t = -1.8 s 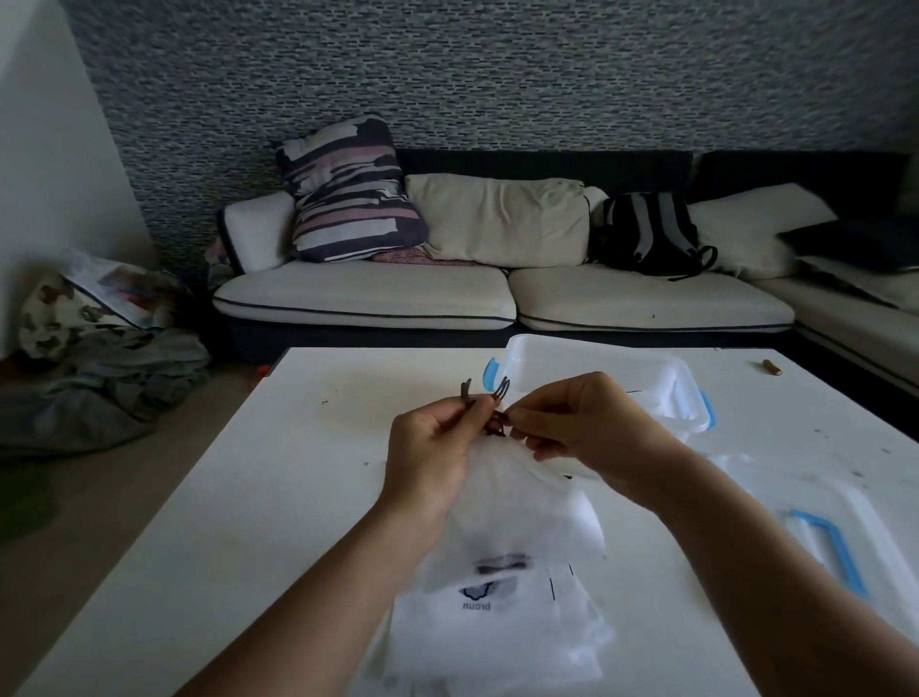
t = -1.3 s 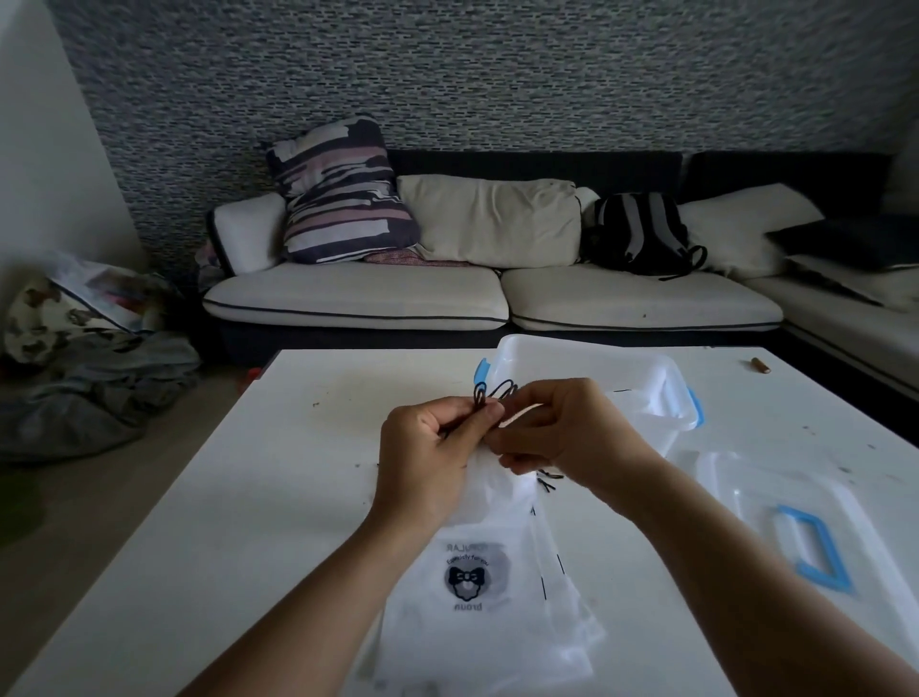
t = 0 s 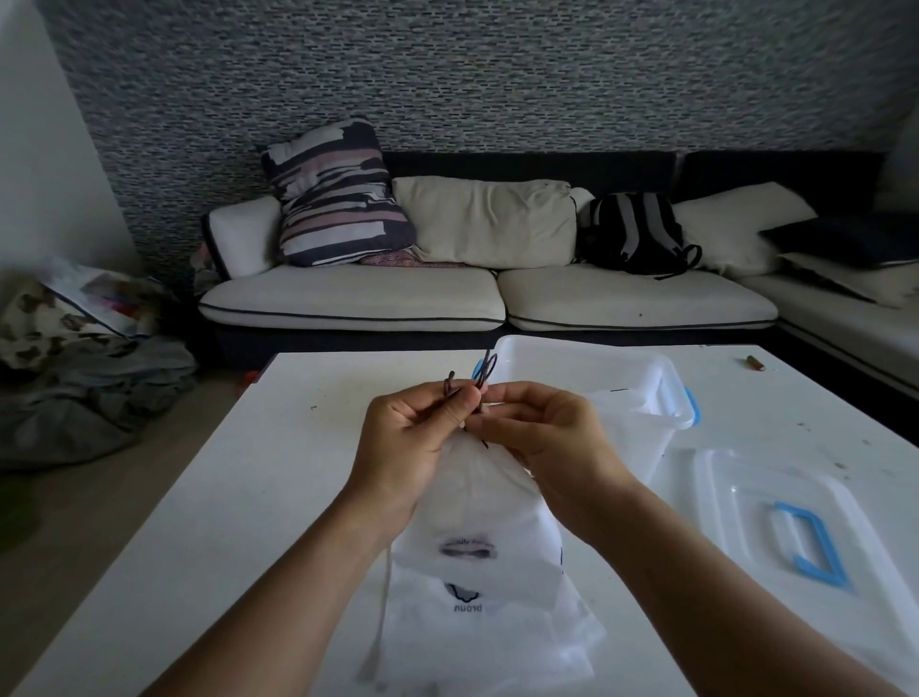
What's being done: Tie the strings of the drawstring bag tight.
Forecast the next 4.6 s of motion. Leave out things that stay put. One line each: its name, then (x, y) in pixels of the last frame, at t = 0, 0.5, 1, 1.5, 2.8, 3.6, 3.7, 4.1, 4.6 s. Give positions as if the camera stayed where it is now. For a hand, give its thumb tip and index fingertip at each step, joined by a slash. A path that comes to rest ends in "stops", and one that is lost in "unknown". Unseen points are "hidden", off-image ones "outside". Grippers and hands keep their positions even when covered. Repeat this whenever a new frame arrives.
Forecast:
white drawstring bag with bear print: (477, 517) (488, 486) (476, 547) (501, 514) (475, 522) (497, 503) (507, 507) (464, 522) (503, 536)
right hand: (470, 429)/(477, 403) (472, 409)/(482, 399) (475, 436)/(473, 438) (480, 429)/(503, 428) (468, 428)/(469, 428) (478, 404)/(455, 414) (486, 403)/(458, 414) (474, 417)/(500, 426) (486, 402)/(477, 419)

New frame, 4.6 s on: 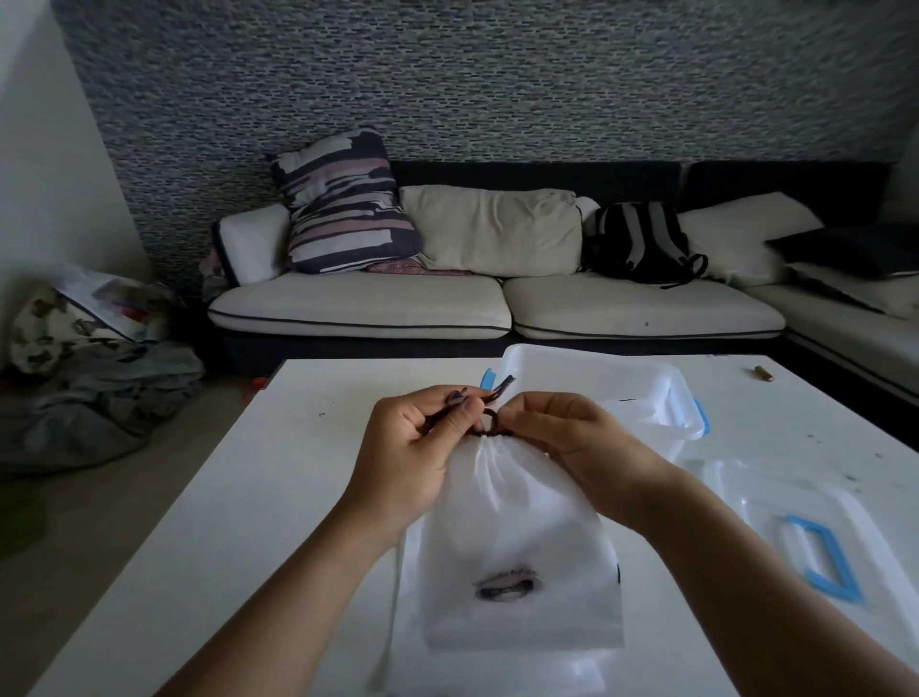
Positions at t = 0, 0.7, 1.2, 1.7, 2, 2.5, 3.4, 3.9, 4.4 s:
white drawstring bag with bear print: (517, 546) (502, 524) (489, 508) (487, 497) (496, 502) (494, 538) (511, 504) (503, 537) (511, 528)
left hand: (474, 403)/(492, 395) (481, 408)/(482, 405) (475, 406)/(480, 412) (478, 410)/(486, 409) (487, 409)/(491, 407) (496, 416)/(503, 409) (485, 411)/(487, 408) (482, 414)/(489, 408) (497, 422)/(505, 415)
right hand: (500, 412)/(490, 429) (508, 409)/(493, 409) (504, 414)/(496, 413) (488, 431)/(502, 412) (482, 436)/(488, 428) (506, 428)/(536, 431) (516, 396)/(495, 367) (492, 416)/(475, 403) (497, 442)/(507, 451)

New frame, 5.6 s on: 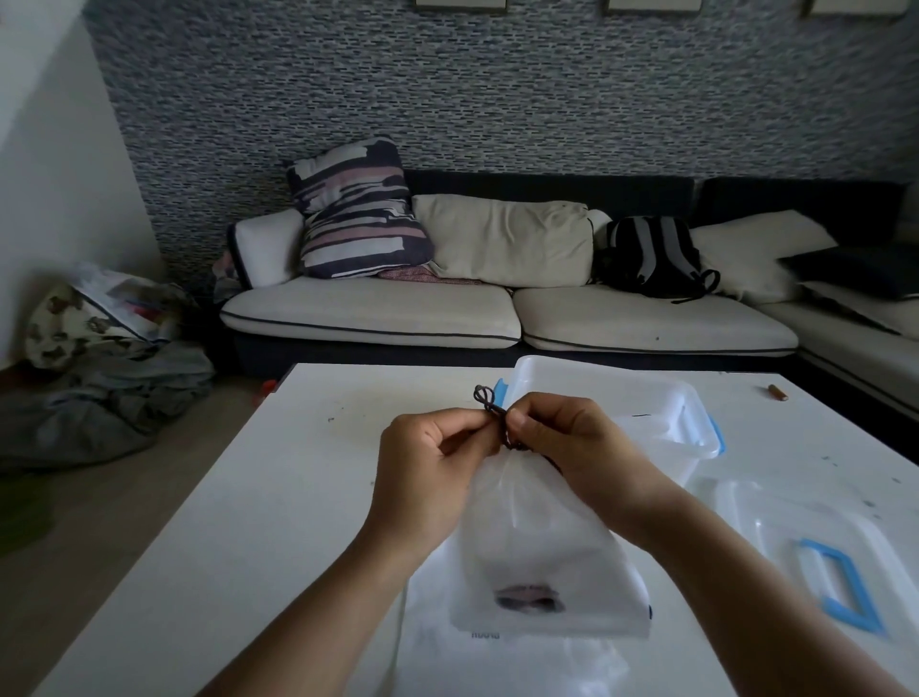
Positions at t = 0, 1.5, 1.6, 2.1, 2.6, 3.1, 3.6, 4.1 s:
white drawstring bag with bear print: (538, 553) (571, 570) (574, 568) (535, 557) (543, 551) (569, 536) (522, 552) (581, 566)
left hand: (499, 424)/(513, 423) (507, 439)/(516, 442) (499, 445)/(504, 438) (483, 456)/(485, 462) (521, 455)/(518, 416) (504, 452)/(517, 440) (495, 439)/(514, 444) (495, 441)/(513, 450)
right hand: (505, 413)/(503, 446) (510, 416)/(510, 449) (512, 418)/(513, 451) (498, 431)/(506, 468) (504, 427)/(492, 454) (509, 429)/(512, 455) (509, 437)/(527, 459) (499, 433)/(511, 454)

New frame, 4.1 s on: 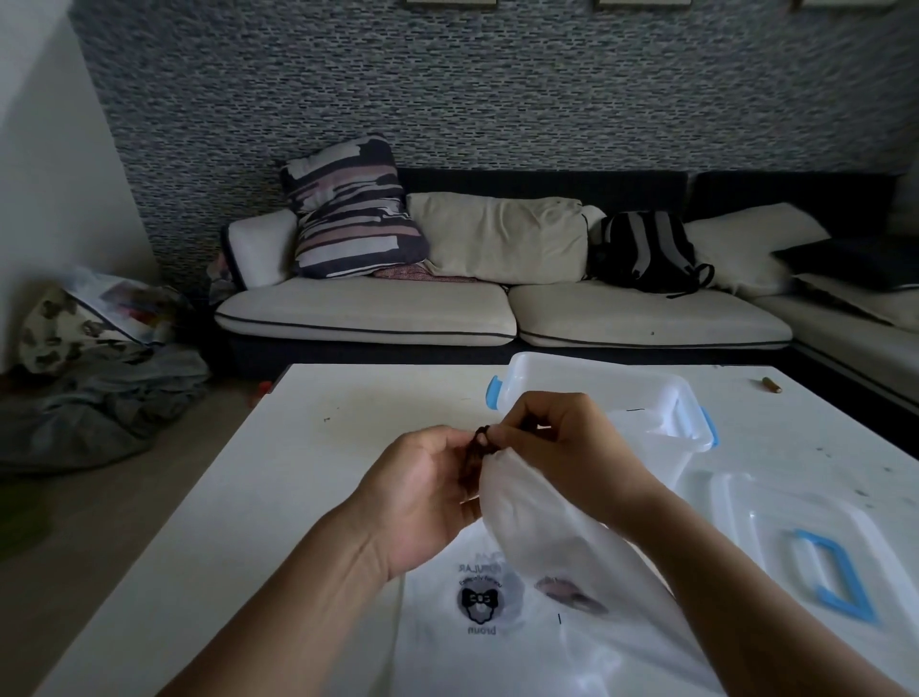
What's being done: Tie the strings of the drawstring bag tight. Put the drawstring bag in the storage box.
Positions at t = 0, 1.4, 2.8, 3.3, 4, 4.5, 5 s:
white drawstring bag with bear print: (572, 560) (527, 523) (579, 443) (584, 425) stops
white drawstring bag with bear print: (478, 604) (478, 604) (478, 604) (462, 577) (500, 550) (477, 551) (485, 529)
left hand: (486, 438)/(504, 446) (434, 431)/(440, 431) (455, 562)/(440, 480) (455, 499)/(458, 473) (471, 431)/(467, 439) (409, 397)/(437, 413) (363, 384)/(368, 426)
right hand: (491, 430)/(502, 450) (548, 449)/(532, 428) (563, 422)/(585, 427) (529, 385)/(532, 362) (557, 453)/(573, 485) (593, 448)/(583, 466) (620, 429)/(623, 456)

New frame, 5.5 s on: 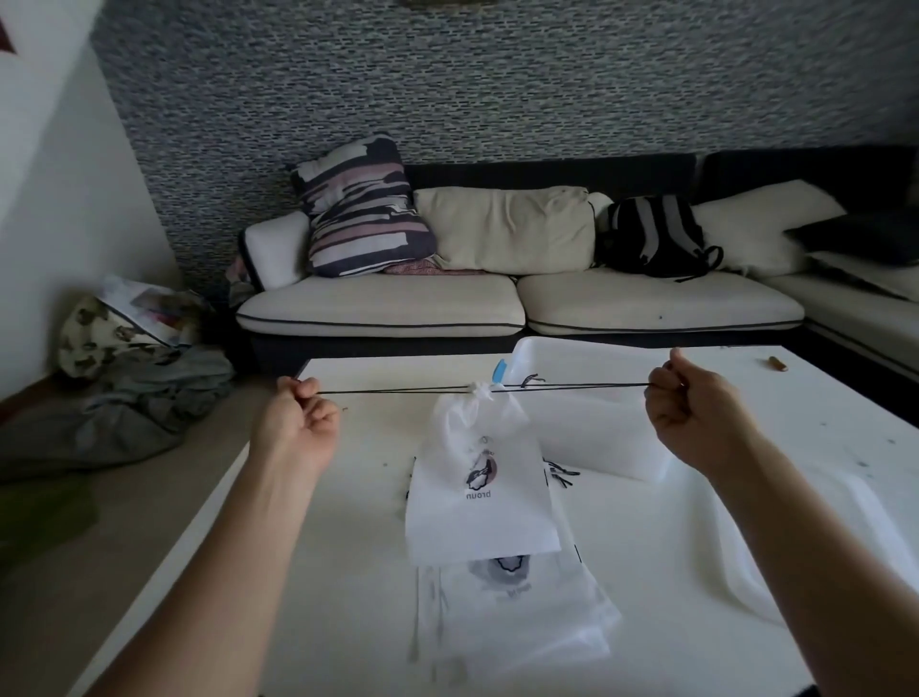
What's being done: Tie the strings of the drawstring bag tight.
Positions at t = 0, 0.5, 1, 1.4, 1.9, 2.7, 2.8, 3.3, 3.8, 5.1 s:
white drawstring bag with bear print: (481, 477) (487, 520) (516, 552) (519, 574) (514, 580) (513, 561) (513, 559) (494, 557) (518, 573) (489, 572)
left hand: (297, 377)/(287, 384) (472, 366)/(466, 330) (527, 391)/(541, 402) (535, 408)/(540, 438) (538, 421)/(547, 452) (502, 399)/(523, 409) (501, 401)/(520, 408) (490, 388)/(510, 388) (480, 379)/(507, 382) (502, 474)/(480, 465)
right hand: (660, 347)/(684, 374) (557, 374)/(540, 362) (513, 374)/(516, 377) (507, 388)/(502, 397) (512, 401)/(496, 412) (500, 421)/(514, 419) (508, 418)/(514, 415) (495, 445)/(491, 444) (511, 377)/(495, 432) (510, 506)/(516, 485)

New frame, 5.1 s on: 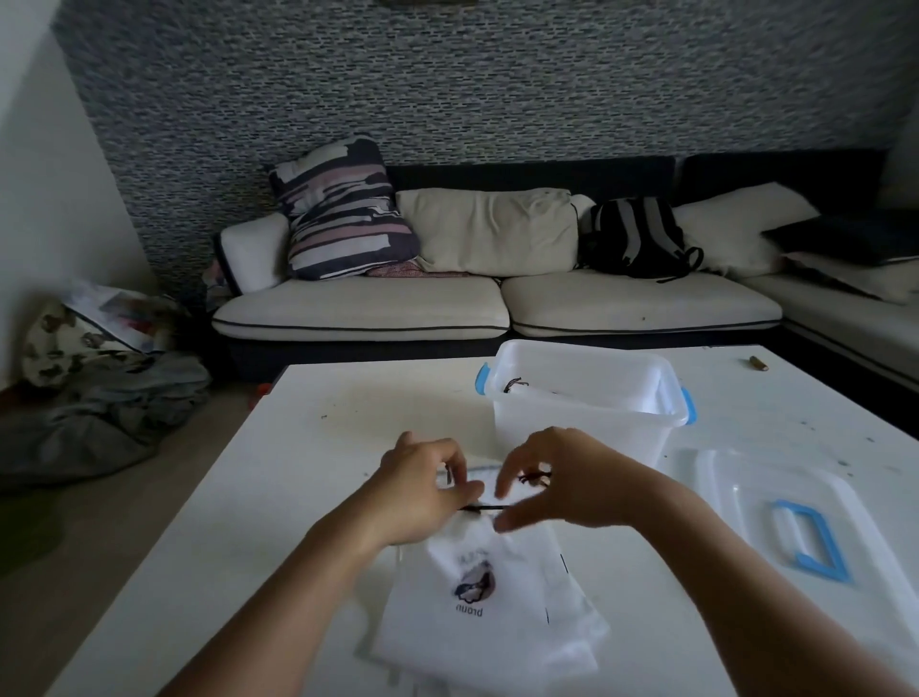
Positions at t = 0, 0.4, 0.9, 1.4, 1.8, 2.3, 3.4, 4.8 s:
white drawstring bag with bear print: (471, 592) (485, 568) (450, 547) (431, 580) (517, 591) (501, 580) (561, 598) (567, 552)
left hand: (484, 486)/(462, 477) (475, 459)/(459, 487) (463, 432)/(433, 467) (472, 413)/(476, 460) (479, 435)/(499, 464) (482, 432)/(503, 451) (503, 460)/(533, 477) (464, 417)/(503, 447)
right hand: (492, 521)/(498, 498) (518, 456)/(517, 468) (529, 435)/(552, 465) (493, 443)/(531, 470) (490, 447)/(479, 435) (508, 414)/(508, 426) (510, 430)/(505, 444) (503, 442)/(504, 448)

